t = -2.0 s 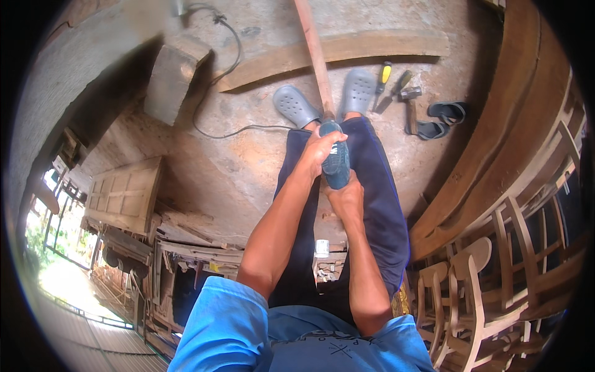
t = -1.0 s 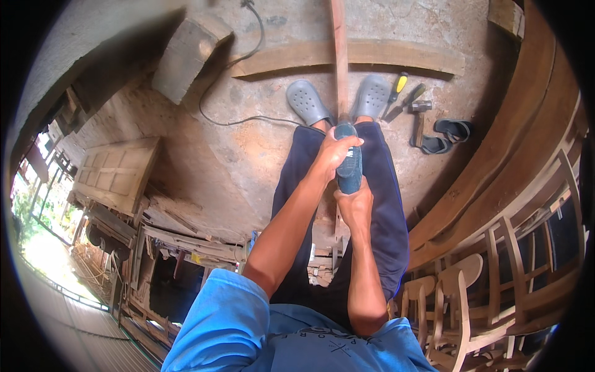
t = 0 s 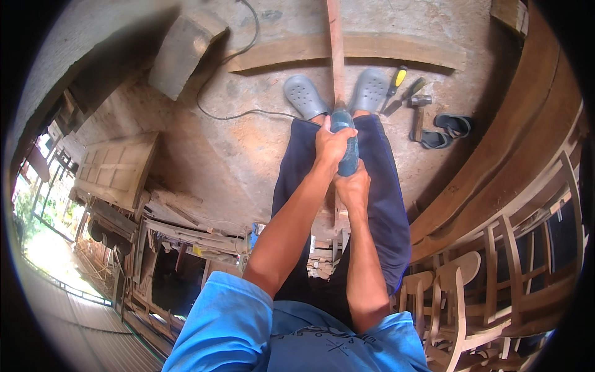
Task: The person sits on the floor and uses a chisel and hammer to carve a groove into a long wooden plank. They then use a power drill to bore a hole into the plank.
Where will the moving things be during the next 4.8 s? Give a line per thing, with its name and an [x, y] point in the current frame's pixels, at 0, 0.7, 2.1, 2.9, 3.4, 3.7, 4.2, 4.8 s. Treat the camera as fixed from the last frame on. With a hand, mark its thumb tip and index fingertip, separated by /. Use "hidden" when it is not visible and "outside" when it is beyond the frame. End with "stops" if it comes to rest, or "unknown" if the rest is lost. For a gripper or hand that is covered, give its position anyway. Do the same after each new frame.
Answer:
teal corded power drill: [346, 144] [346, 151] [345, 142] [345, 137] [345, 133] [345, 140] [347, 159] [346, 157]
left hand: [352, 131]/[338, 119] [357, 138]/[331, 120] [355, 124]/[330, 111] [354, 117]/[330, 108] [353, 114]/[331, 105] [355, 123]/[331, 111] [358, 139]/[332, 121] [358, 138]/[330, 120]
right hand: [334, 170]/[349, 161] [336, 178]/[349, 168] [335, 169]/[349, 158] [336, 163]/[350, 154] [337, 160]/[351, 150] [337, 168]/[350, 158] [337, 188]/[349, 175] [334, 186]/[348, 173]

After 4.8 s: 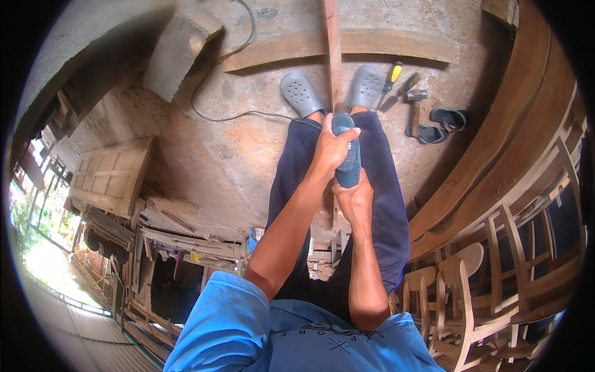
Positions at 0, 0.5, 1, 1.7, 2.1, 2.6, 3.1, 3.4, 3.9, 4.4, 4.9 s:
teal corded power drill: [347, 152] [347, 151] [347, 151] [348, 149] [347, 145] [345, 143] [346, 140] [346, 140] [344, 138] [346, 143] [347, 138]
left hand: [359, 131]/[329, 116] [358, 130]/[328, 116] [358, 129]/[329, 116] [359, 123]/[331, 112] [356, 121]/[329, 111] [355, 119]/[328, 109] [356, 115]/[329, 107] [355, 115]/[328, 106] [354, 114]/[328, 106] [355, 121]/[328, 111] [354, 124]/[328, 111]
right hand: [337, 181]/[350, 168] [338, 182]/[350, 169] [338, 181]/[347, 171] [339, 175]/[349, 168] [337, 172]/[349, 163] [336, 170]/[349, 161] [338, 168]/[350, 159] [338, 167]/[350, 157] [337, 165]/[349, 155] [338, 169]/[351, 158] [337, 163]/[349, 156]

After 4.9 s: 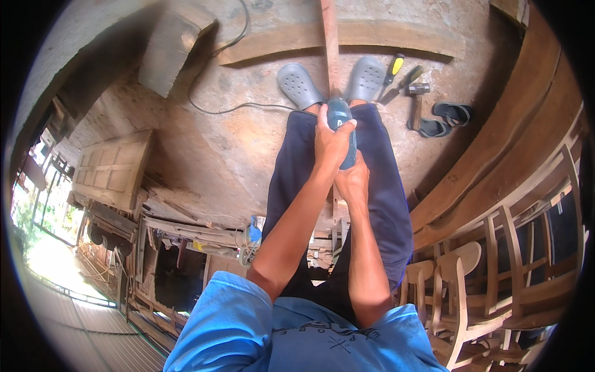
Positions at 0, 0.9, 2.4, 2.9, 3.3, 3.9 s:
teal corded power drill: [344, 134] [341, 122] [351, 148] [345, 148] stops
left hand: [351, 120]/[324, 106] [350, 101]/[335, 96] [333, 101]/[330, 108] [348, 120]/[348, 123] stops
right hand: [333, 160]/[346, 152] [334, 150]/[348, 138] [342, 185]/[349, 173] [336, 182]/[344, 170] stops

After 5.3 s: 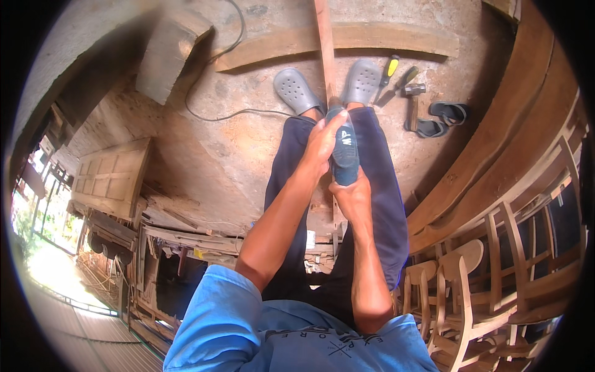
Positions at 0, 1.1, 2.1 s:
teal corded power drill: [344, 147] [339, 136] [338, 131]
left hand: [344, 113]/[346, 119] [337, 102]/[343, 110] [334, 98]/[341, 104]
right hand: [335, 182]/[342, 170] [332, 170]/[344, 155] [333, 160]/[345, 149]

